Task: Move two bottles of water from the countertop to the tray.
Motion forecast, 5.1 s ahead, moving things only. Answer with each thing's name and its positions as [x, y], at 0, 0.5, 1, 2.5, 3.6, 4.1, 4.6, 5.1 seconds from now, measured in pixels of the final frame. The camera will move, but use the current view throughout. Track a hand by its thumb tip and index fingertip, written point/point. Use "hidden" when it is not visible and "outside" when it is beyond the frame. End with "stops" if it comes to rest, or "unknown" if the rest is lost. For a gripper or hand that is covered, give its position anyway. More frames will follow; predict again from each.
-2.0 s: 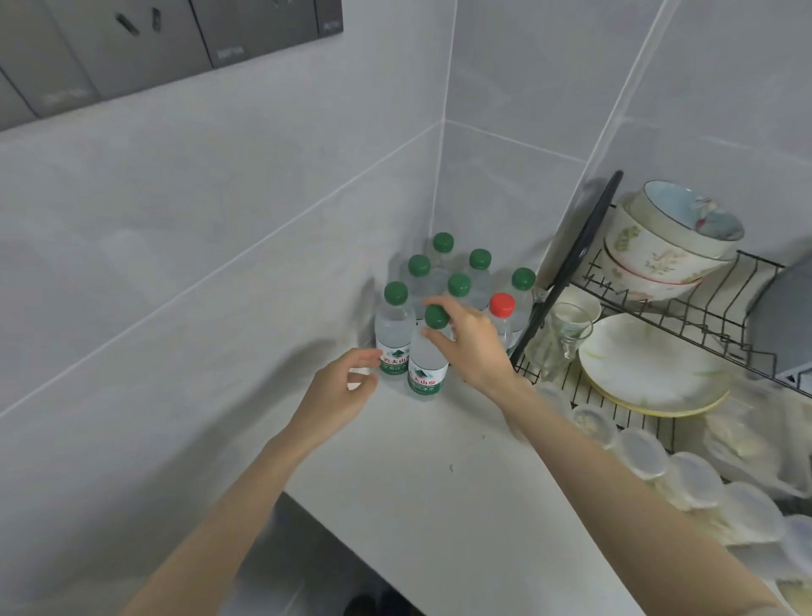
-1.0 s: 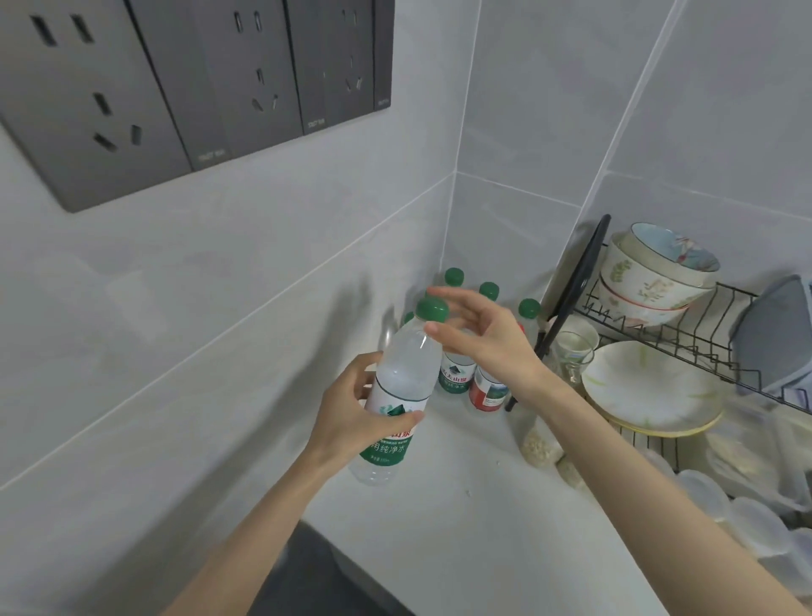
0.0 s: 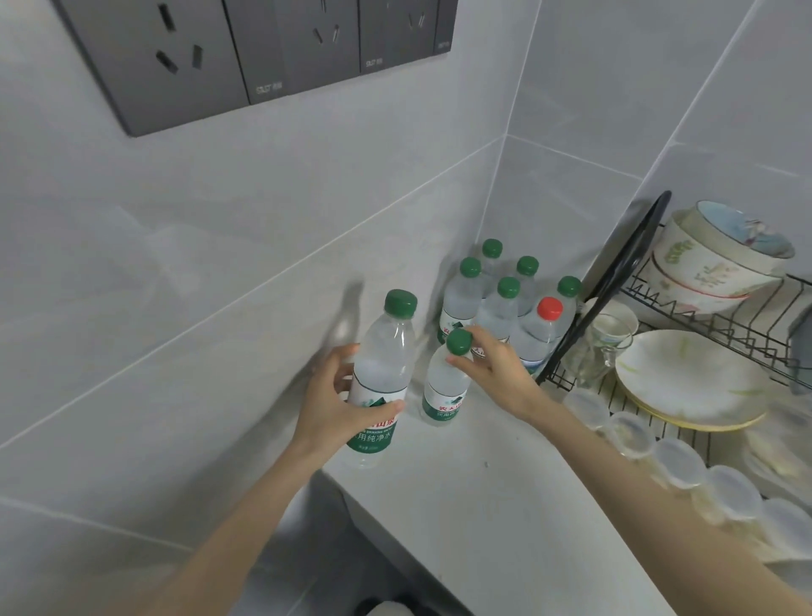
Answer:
green-capped water bottle: [381, 377] [373, 381] [400, 374] hidden hidden hidden hidden hidden
green-capped water bottle: [447, 378] [446, 375] [485, 380] hidden hidden hidden hidden hidden
left hand: [403, 413]/[372, 354] [395, 416]/[363, 356] [419, 416]/[397, 355] unknown
right hand: [448, 357]/[452, 344] [429, 397]/[455, 352] [464, 387]/[503, 352] unknown

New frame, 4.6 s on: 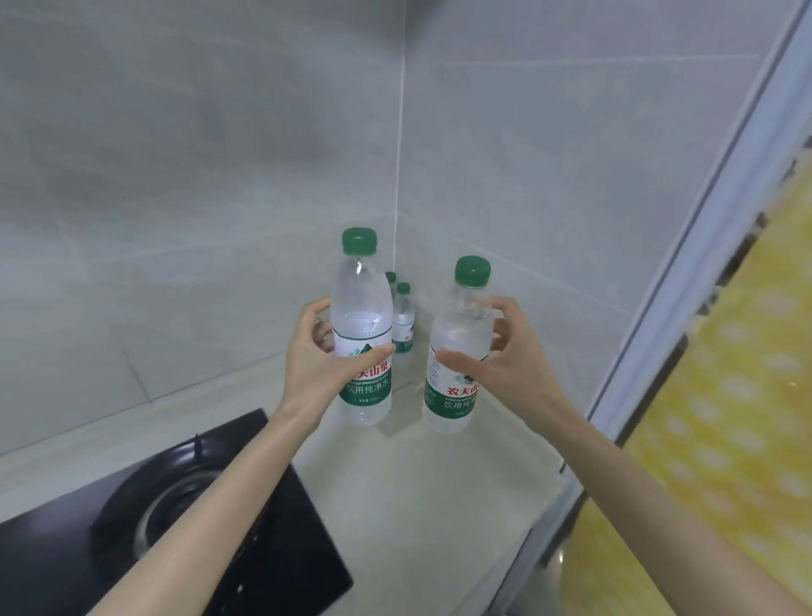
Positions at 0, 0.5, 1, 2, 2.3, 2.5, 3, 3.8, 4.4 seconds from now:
green-capped water bottle: [363, 328] [382, 297] [383, 329] [385, 340] [388, 335] [387, 337] [367, 326] [362, 333] [362, 337]
green-capped water bottle: [458, 345] [437, 292] [421, 326] [421, 329] [420, 330] [420, 331] [402, 325] [384, 321] [385, 327]
left hand: [390, 352]/[345, 305] [406, 303]/[369, 275] [405, 330]/[376, 311] [392, 327]/[377, 312] [393, 313]/[390, 296] [394, 315]/[392, 304] [372, 306]/[367, 296] [367, 309]/[363, 295] [346, 260]/[351, 244]
right hand: [439, 355]/[471, 305] [425, 297]/[446, 267] [413, 334]/[423, 310] [414, 320]/[417, 309] [421, 314]/[415, 304] [418, 318]/[414, 307] [402, 309]/[395, 301] [386, 304]/[374, 291] [388, 267]/[375, 255]

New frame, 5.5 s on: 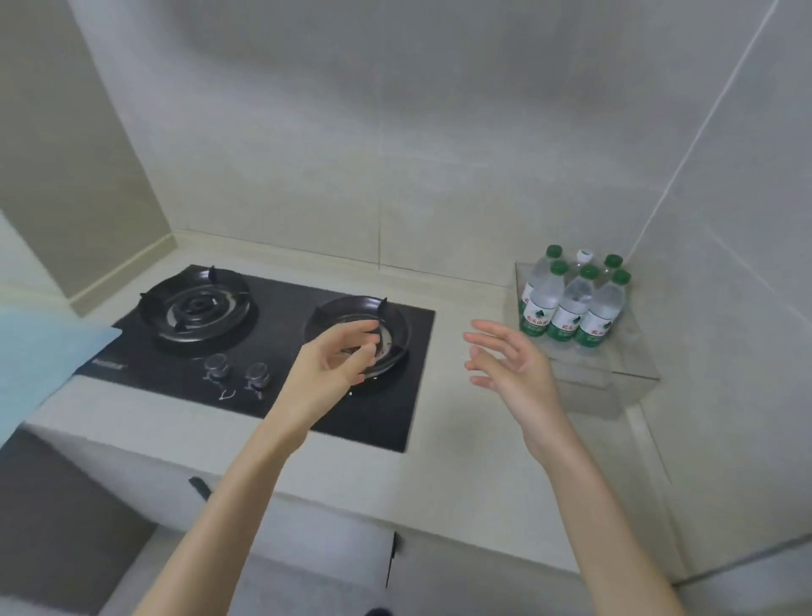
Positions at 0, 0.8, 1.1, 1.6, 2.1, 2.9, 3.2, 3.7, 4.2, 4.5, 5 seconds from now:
left hand: [371, 347]/[378, 325] outside unknown
right hand: [473, 349]/[472, 325] outside unknown

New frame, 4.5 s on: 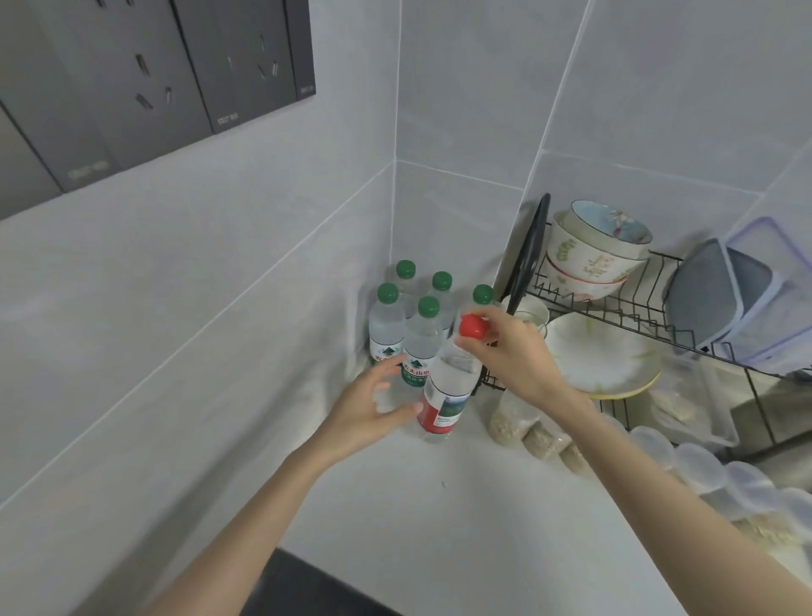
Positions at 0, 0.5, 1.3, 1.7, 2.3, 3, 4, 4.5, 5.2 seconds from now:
red-capped water bottle: [450, 380] [405, 359] [345, 364] [350, 372] [337, 393] [414, 365] outside hidden hidden
green-capped water bottle: [421, 342] [421, 342] [420, 343] [422, 374] [419, 380] [511, 358] outside hidden hidden
left hand: [421, 407]/[409, 357] [419, 401]/[400, 338] [358, 402]/[330, 345] [366, 409]/[333, 354] [357, 438]/[321, 378] [453, 415]/[409, 349] outside unknown
right hand: [457, 341]/[463, 321] [424, 300]/[431, 272] [402, 349]/[435, 315] [407, 389]/[423, 344] [405, 412]/[433, 365] [493, 401]/[525, 341] unknown

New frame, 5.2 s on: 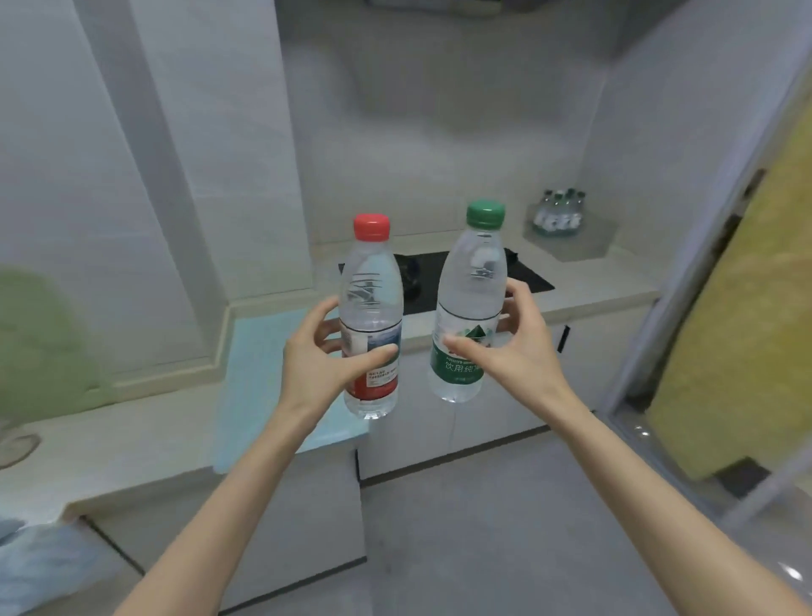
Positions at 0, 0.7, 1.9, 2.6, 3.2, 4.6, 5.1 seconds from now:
red-capped water bottle: [372, 318] [532, 212] [592, 167] [576, 197] [572, 214] [572, 218] [570, 221]
green-capped water bottle: [468, 302] [590, 219] [624, 173] [594, 201] [583, 222] [586, 213] [589, 210]
left hand: [396, 356]/[353, 299] [539, 235]/[525, 204] [597, 181]/[585, 164] [582, 206]/[568, 195] [578, 222]/[565, 214] [556, 226]/[543, 213] [555, 226]/[543, 215]
right hand: [444, 341]/[480, 284] [573, 235]/[602, 209] [613, 181]/[631, 166] [589, 207]/[599, 195] [583, 226]/[586, 217] [589, 204]/[589, 200] [575, 200]/[573, 197]

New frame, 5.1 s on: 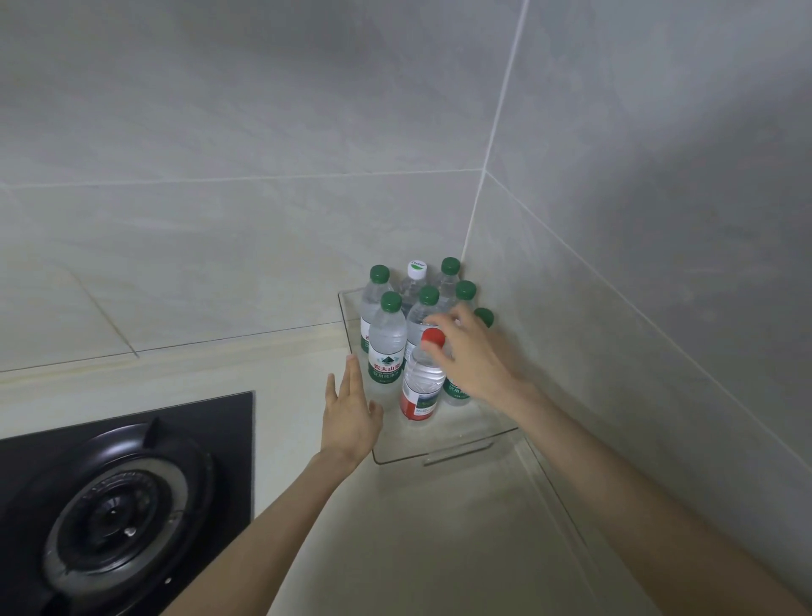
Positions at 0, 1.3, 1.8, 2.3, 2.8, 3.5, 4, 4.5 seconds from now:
left hand: [370, 400]/[347, 355] [336, 389]/[342, 362] [156, 521]/[182, 472] unknown
right hand: [424, 342]/[429, 320] [434, 359]/[425, 330] [290, 534]/[275, 477] unknown

